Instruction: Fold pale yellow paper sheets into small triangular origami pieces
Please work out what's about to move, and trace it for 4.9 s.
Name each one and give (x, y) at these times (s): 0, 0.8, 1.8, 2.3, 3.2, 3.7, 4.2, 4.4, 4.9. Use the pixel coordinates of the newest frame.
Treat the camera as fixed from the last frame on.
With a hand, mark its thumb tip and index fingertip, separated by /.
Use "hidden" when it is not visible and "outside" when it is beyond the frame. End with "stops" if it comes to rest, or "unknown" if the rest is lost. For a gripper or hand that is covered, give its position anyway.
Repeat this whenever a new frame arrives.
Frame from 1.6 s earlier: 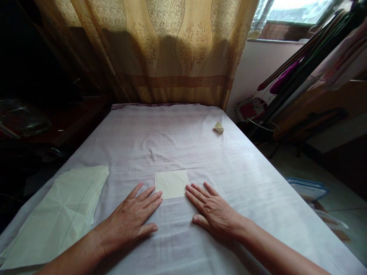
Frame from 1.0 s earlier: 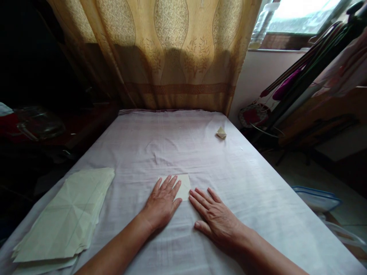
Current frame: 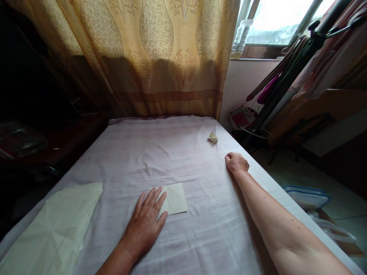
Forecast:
small folded pale yellow paper: (173, 199) (173, 198) (173, 197) (172, 198) (172, 199) (173, 198) (169, 196) (168, 196) (166, 194)
left hand: (163, 211)/(166, 193) (163, 211)/(166, 194) (164, 212)/(167, 194) (164, 212)/(167, 194) (163, 212)/(167, 194) (163, 211)/(167, 194) (158, 206)/(165, 193) (156, 203)/(164, 192) (168, 212)/(167, 204)
right hand: (226, 156)/(227, 157) (204, 182)/(204, 184) (232, 153)/(235, 152) unknown

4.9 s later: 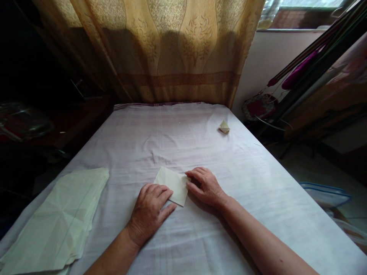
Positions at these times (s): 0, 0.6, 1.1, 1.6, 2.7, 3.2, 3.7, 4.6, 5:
small folded pale yellow paper: (172, 185) (171, 184) (171, 185) (169, 186) (173, 189) (173, 190) (174, 193) (173, 188) (173, 188)
left hand: (174, 202)/(173, 195) (174, 199)/(172, 194) (173, 199)/(172, 194) (165, 198)/(172, 196) (164, 199)/(170, 188) (163, 195)/(159, 186) (166, 203)/(165, 203) (178, 213)/(179, 193) (177, 213)/(178, 194)
right hand: (188, 183)/(185, 177) (196, 192)/(182, 178) (186, 196)/(177, 188) (180, 198)/(176, 192) (186, 188)/(180, 175) (186, 189)/(180, 175) (187, 192)/(189, 199) (184, 187)/(187, 193) (183, 186)/(188, 193)

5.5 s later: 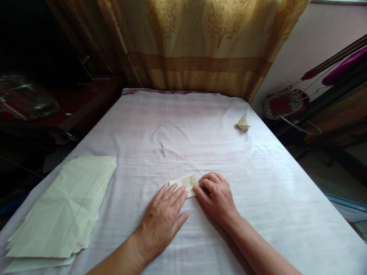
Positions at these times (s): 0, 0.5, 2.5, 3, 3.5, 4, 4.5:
small folded pale yellow paper: (183, 186) (184, 187) (183, 208) (180, 209) (180, 211) (181, 263) (181, 263)
black smartphone: hidden hidden hidden hidden outside (116, 250) (131, 261)
right hand: (196, 185)/(199, 193) (195, 185)/(199, 191) (196, 190)/(190, 186) (196, 190)/(190, 186) (195, 191)/(190, 188) (194, 197)/(189, 186) (185, 251)/(174, 236)

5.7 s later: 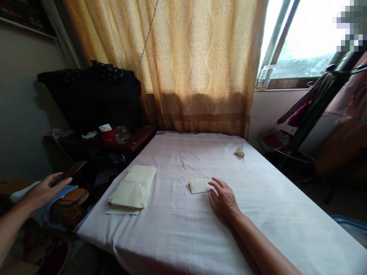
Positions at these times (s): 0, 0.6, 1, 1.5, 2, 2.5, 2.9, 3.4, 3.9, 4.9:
small folded pale yellow paper: (200, 186) (200, 186) (200, 185) (201, 183) (202, 175) (203, 174) stops
right hand: (213, 189)/(208, 183) (214, 190)/(210, 185) (211, 187)/(206, 182) (200, 194)/(196, 191) (201, 201)/(195, 190) (212, 199)/(208, 189) (209, 194)/(204, 188) (202, 183)/(202, 183) (205, 192)/(200, 184) (213, 202)/(207, 192)

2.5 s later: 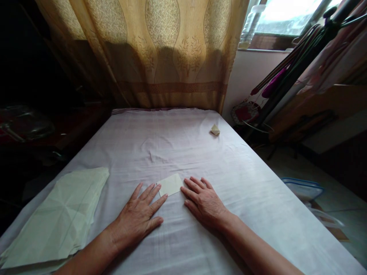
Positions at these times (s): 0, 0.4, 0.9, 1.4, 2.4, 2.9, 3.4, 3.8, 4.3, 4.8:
small folded pale yellow paper: (170, 186) (169, 183) (167, 182) (168, 181) (169, 180) (169, 181) (164, 182) (168, 177) (169, 178) (165, 181)
left hand: (162, 219)/(168, 197) (159, 218)/(168, 197) (164, 205)/(166, 198) (164, 195)/(168, 192) (184, 209)/(180, 187) (166, 206)/(165, 188) (162, 208)/(166, 192) (158, 203)/(163, 192) (158, 201)/(163, 191) (158, 204)/(164, 193)
right hand: (186, 201)/(180, 189) (182, 198)/(175, 191) (174, 181)/(174, 181) (176, 197)/(171, 186) (187, 205)/(179, 193) (188, 204)/(179, 194) (171, 198)/(165, 187) (189, 176)/(184, 172) (187, 178)/(183, 173) (174, 202)/(168, 187)

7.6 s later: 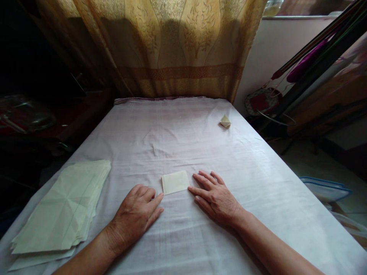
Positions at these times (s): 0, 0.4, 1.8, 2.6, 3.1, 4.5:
small folded pale yellow paper: (175, 182) (176, 182) (181, 185) (175, 182) (174, 180) (173, 168)
left hand: (161, 206)/(164, 197) (165, 186)/(162, 182) (175, 206)/(179, 195) (174, 207)/(179, 201) (175, 204)/(182, 197) (175, 191)/(179, 181)
right hand: (196, 197)/(188, 189) (196, 198)/(188, 189) (194, 197)/(190, 199) (187, 185)/(190, 190) (186, 183)/(189, 187) (185, 167)/(186, 168)

